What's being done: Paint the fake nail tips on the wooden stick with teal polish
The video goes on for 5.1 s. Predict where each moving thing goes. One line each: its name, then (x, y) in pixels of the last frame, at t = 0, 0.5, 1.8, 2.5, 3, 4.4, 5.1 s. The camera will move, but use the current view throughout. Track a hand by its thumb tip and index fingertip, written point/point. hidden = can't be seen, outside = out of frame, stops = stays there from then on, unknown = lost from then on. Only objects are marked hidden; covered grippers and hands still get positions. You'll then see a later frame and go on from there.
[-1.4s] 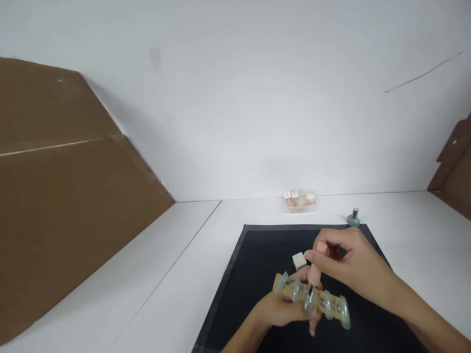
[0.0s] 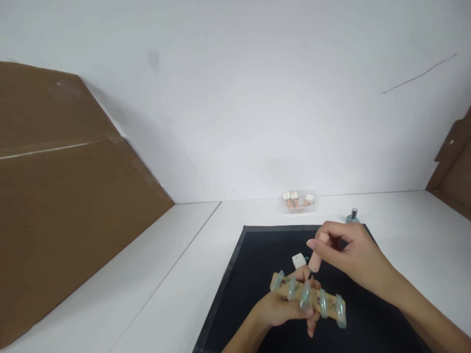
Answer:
wooden stick with fake nail tips: (308, 297) (312, 294) (311, 294) (309, 295) (312, 292) (309, 291) (297, 268)
nail polish brush with pink cap: (318, 254) (318, 257) (323, 252) (320, 252) (315, 266) (331, 238) hidden
left hand: (311, 316)/(307, 290) (316, 311)/(314, 290) (316, 311)/(310, 288) (313, 313)/(308, 289) (317, 306)/(315, 291) (313, 307)/(308, 288) (308, 272)/(299, 267)
right hand: (305, 242)/(327, 264) (304, 246)/(328, 265) (311, 239)/(330, 261) (308, 239)/(327, 260) (302, 251)/(323, 272) (323, 216)/(331, 247) (311, 266)/(312, 282)

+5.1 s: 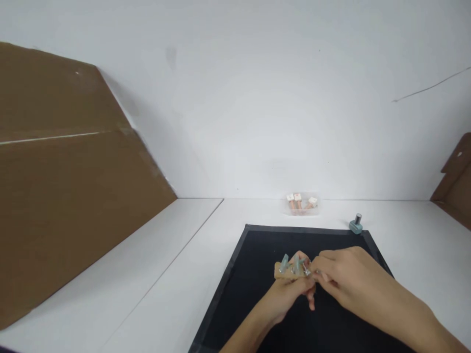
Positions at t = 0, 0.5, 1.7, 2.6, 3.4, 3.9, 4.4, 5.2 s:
wooden stick with fake nail tips: (306, 272) (305, 268) (303, 264) (303, 273) (309, 283) (318, 295) (321, 297) (323, 303)
nail polish brush with pink cap: hidden hidden hidden (382, 269) (359, 246) (347, 263) (344, 273) (342, 265)
left hand: (319, 277)/(308, 271) (318, 273)/(308, 270) (306, 260)/(303, 265) (302, 261)/(303, 268) (311, 274)/(306, 275) (318, 286)/(315, 286) (323, 290)/(320, 290) (325, 299)/(318, 294)
right hand: (322, 271)/(323, 289) (320, 275)/(317, 284) (317, 277)/(315, 286) (360, 255)/(337, 242) (361, 214)/(356, 260) (325, 246)/(335, 277) (319, 255)/(335, 285) (320, 249)/(336, 280)

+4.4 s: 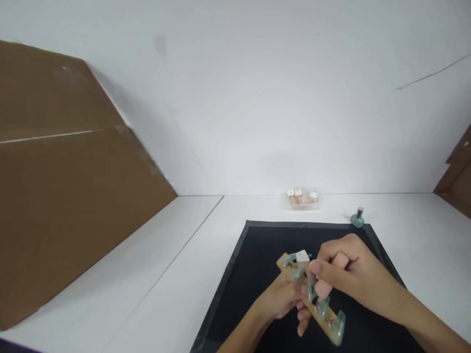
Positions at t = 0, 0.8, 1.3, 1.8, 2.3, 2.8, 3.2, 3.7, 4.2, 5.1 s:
nail polish brush with pink cap: (330, 277) (329, 268) (334, 262) (335, 260) (335, 260) (328, 269) (326, 270) (331, 264) (330, 254) (323, 268)
left hand: (311, 292)/(309, 291) (313, 301)/(307, 295) (314, 300)/(308, 296) (307, 298)/(304, 284) (304, 292)/(300, 286) (311, 294)/(307, 286) (311, 288)/(306, 284) (305, 291)/(303, 285) (303, 298)/(300, 289) (310, 302)/(303, 294)
right hand: (304, 257)/(320, 290) (305, 250)/(322, 284) (308, 244)/(325, 278) (310, 237)/(327, 279) (311, 238)/(328, 277) (303, 248)/(325, 286) (304, 247)/(322, 284) (307, 243)/(322, 280) (311, 236)/(328, 272) (299, 246)/(320, 285)

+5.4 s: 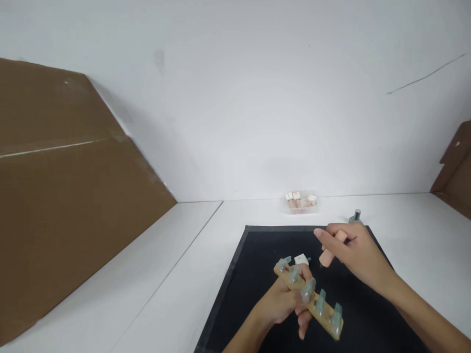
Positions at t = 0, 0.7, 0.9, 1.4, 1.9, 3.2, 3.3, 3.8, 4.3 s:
wooden stick with fake nail tips: (308, 298) (317, 289) (316, 287) (314, 286) (312, 286) (306, 289) (307, 291) (298, 292) (294, 284)
nail polish brush with pink cap: (333, 249) (329, 263) (330, 258) (328, 258) (329, 260) (329, 256) (327, 255) (331, 246) (334, 248)
left hand: (313, 300)/(306, 290) (327, 299)/(316, 293) (327, 294)/(316, 282) (322, 293)/(314, 281) (319, 293)/(312, 282) (312, 290)/(304, 284) (312, 292)/(304, 285) (298, 290)/(300, 281) (299, 291)/(298, 283)
right hand: (312, 230)/(330, 266) (305, 245)/(333, 277) (306, 243)/(333, 274) (305, 243)/(328, 273) (304, 242)/(327, 273) (304, 239)/(324, 271) (303, 239)/(322, 273) (311, 228)/(327, 259) (311, 231)/(322, 258)

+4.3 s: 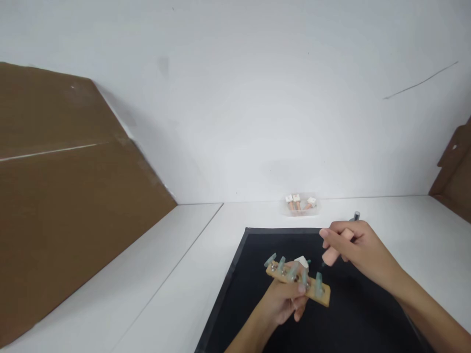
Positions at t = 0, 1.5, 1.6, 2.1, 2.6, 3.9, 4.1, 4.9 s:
wooden stick with fake nail tips: (298, 283) (300, 286) (300, 286) (302, 286) (303, 282) (306, 279) (307, 280) (308, 284)
nail polish brush with pink cap: (337, 248) (326, 253) (326, 251) (325, 254) (324, 264) (323, 260) (324, 256) (324, 248)
left hand: (303, 289)/(302, 283) (319, 298)/(311, 293) (320, 299)/(310, 293) (320, 301)/(313, 292) (323, 297)/(314, 288) (326, 287)/(315, 284) (326, 287)/(316, 285) (332, 300)/(318, 289)
right hand: (315, 232)/(325, 257) (315, 260)/(324, 270) (315, 257)/(324, 270) (314, 259)/(323, 272) (315, 274)/(326, 283) (314, 265)/(329, 276) (315, 262)/(329, 273) (315, 251)/(328, 264)

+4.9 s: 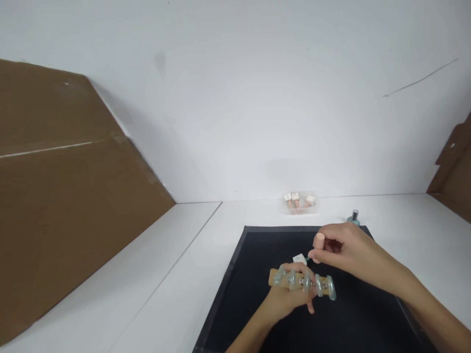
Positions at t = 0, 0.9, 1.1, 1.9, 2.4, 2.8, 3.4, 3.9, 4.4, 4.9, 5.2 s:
nail polish brush with pink cap: (318, 248) (321, 260) (320, 262) (321, 261) (320, 252) (322, 267) (322, 260) (320, 255) (322, 265) (320, 254) (319, 256)
right hand: (309, 251)/(321, 263) (311, 267)/(325, 276) (311, 270)/(324, 280) (311, 268)/(322, 278) (313, 264)/(323, 275) (313, 273)/(323, 282) (312, 273)/(320, 281) (312, 266)/(320, 277) (312, 276)/(322, 282) (310, 267)/(319, 276) (312, 268)/(321, 278)

